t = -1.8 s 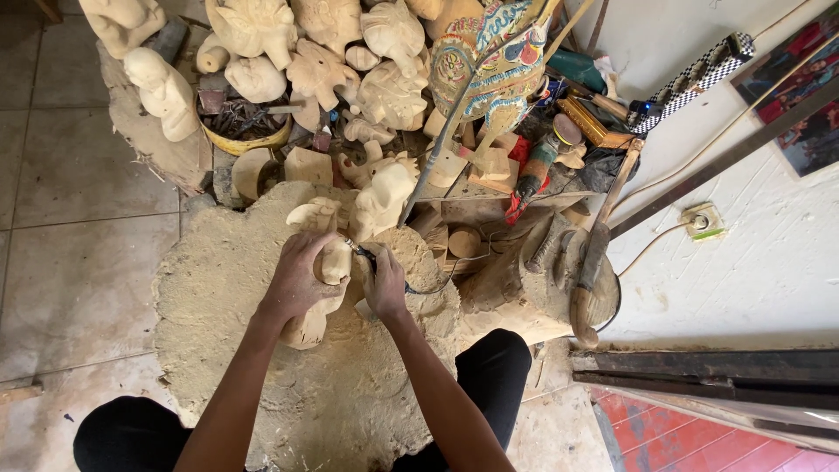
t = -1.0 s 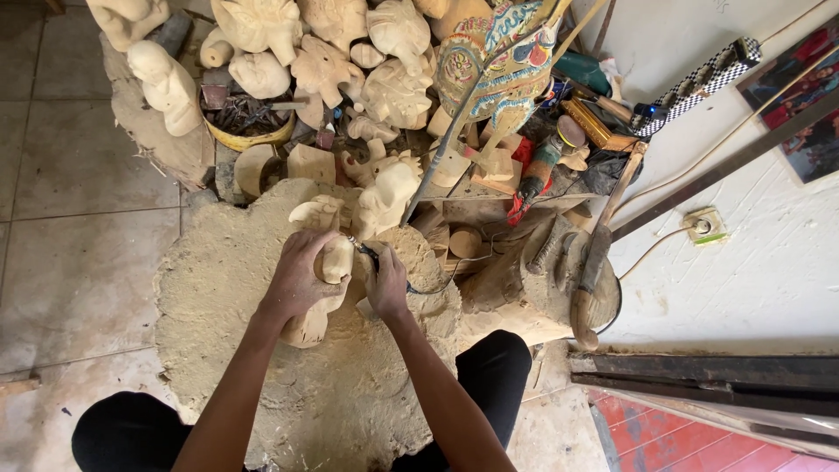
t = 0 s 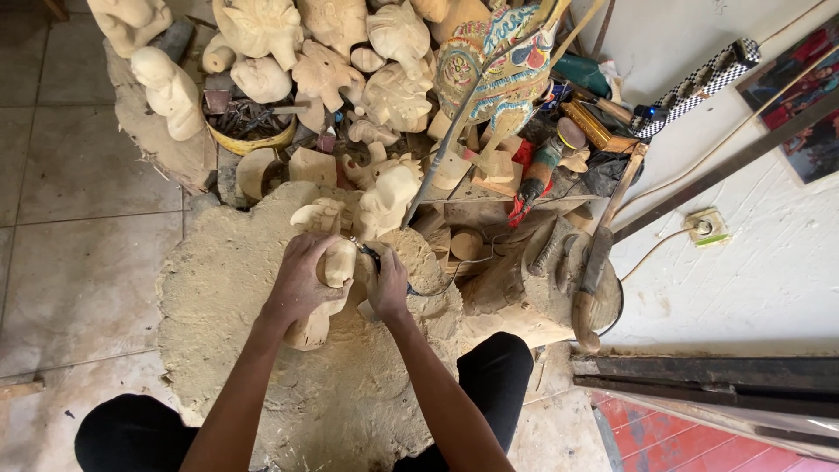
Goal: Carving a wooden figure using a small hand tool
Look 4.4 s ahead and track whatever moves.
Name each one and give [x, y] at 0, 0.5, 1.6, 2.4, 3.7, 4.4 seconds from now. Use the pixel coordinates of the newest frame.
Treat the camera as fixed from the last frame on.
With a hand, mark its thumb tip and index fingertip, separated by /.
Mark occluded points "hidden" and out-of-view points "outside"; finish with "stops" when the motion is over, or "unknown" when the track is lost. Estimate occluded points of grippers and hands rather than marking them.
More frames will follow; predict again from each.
left hand: [344, 290]/[340, 238] [344, 287]/[338, 234] [341, 286]/[334, 235] [340, 277]/[324, 229] [351, 281]/[337, 231] [351, 283]/[339, 233]
right hand: [362, 254]/[367, 247] [360, 259]/[366, 253] [357, 275]/[361, 265] [354, 259]/[361, 251] [363, 262]/[368, 254] [362, 267]/[367, 261]

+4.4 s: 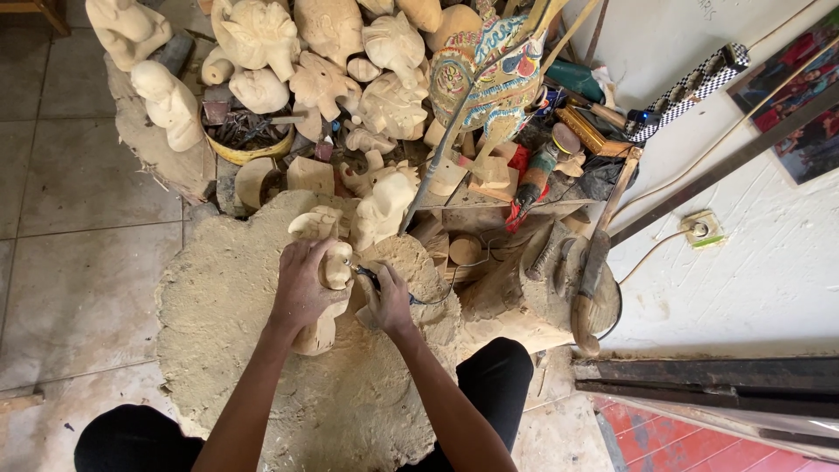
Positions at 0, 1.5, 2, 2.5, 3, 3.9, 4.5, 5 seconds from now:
corded rotary carving tool: [380, 282] [380, 282] [378, 286] [379, 282] [393, 288] [394, 283] [399, 262] [400, 256]
left hand: [348, 289]/[335, 240] [347, 291]/[334, 239] [340, 291]/[321, 237] [343, 283]/[317, 233] [352, 273]/[311, 234] stops

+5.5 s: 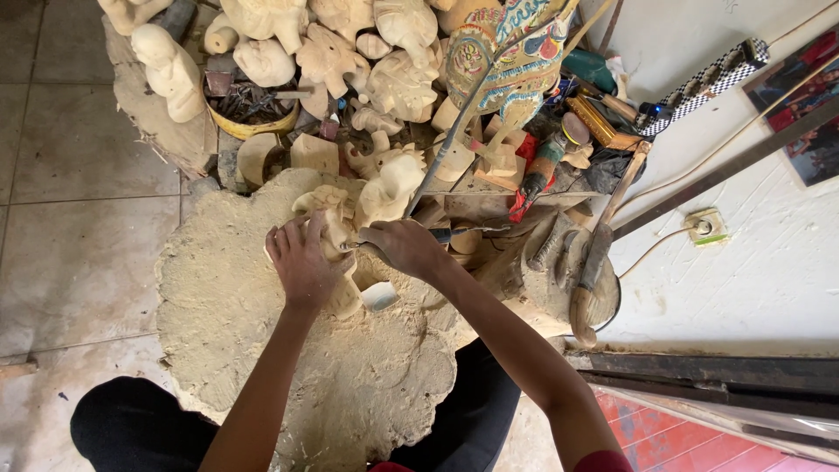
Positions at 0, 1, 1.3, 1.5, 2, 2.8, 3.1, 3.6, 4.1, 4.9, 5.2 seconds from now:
corded rotary carving tool: [401, 239] [400, 243] [403, 242] [405, 257] [391, 272] stops
left hand: [352, 258]/[319, 213] [352, 258]/[321, 213] [354, 255]/[317, 213] [351, 254]/[316, 207] [347, 270]/[315, 207] [340, 270]/[312, 211] [331, 251]/[316, 206] [343, 265]/[317, 207] stops
right hand: [367, 249]/[364, 240] [365, 253]/[365, 245] [368, 246]/[367, 239] [375, 248]/[376, 239] [365, 260]/[368, 256] [365, 263]/[366, 259] [366, 265]/[367, 259] [367, 262]/[366, 254] [365, 267]/[360, 253] [364, 272]/[363, 260] [368, 265]/[367, 256]

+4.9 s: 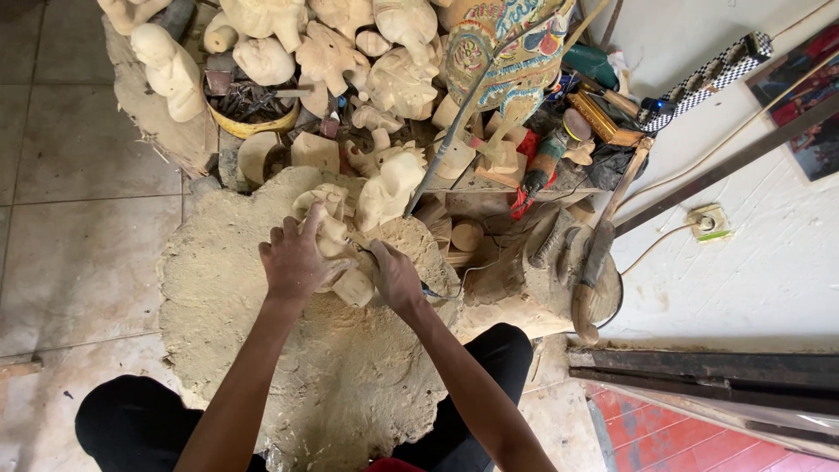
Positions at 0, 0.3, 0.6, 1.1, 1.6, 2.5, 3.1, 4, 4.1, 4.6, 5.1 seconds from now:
corded rotary carving tool: [393, 269] [395, 270] [395, 269] [395, 269] [391, 273] [389, 280] stops
left hand: [342, 263]/[317, 205] [343, 263]/[317, 205] [343, 263]/[318, 202] [341, 273]/[323, 205] [340, 274]/[322, 206] [322, 247]/[307, 219] [322, 244]/[308, 220] [320, 245]/[307, 218] [320, 247]/[306, 220] [339, 253]/[307, 211] [349, 267]/[355, 231]
right hand: [366, 271]/[365, 259] [370, 264]/[369, 255] [372, 261]/[371, 254] [366, 256]/[371, 251] [357, 267]/[369, 266] [359, 271]/[373, 272] [362, 277]/[364, 274] [352, 277]/[360, 277] [355, 281]/[359, 277] [353, 281]/[370, 286] [366, 281]/[368, 269]

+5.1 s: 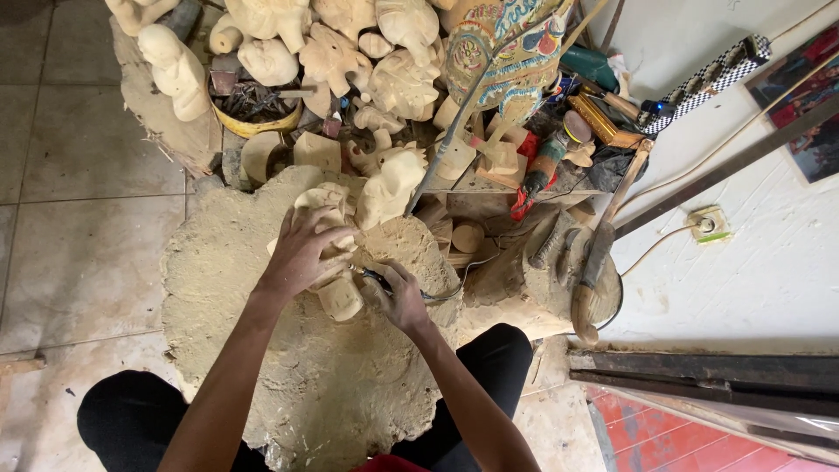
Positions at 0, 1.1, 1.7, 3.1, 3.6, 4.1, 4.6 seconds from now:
left hand: [350, 263]/[356, 227] [345, 251]/[340, 225] [337, 244]/[333, 222] [344, 250]/[338, 225] [332, 242]/[338, 228] stops

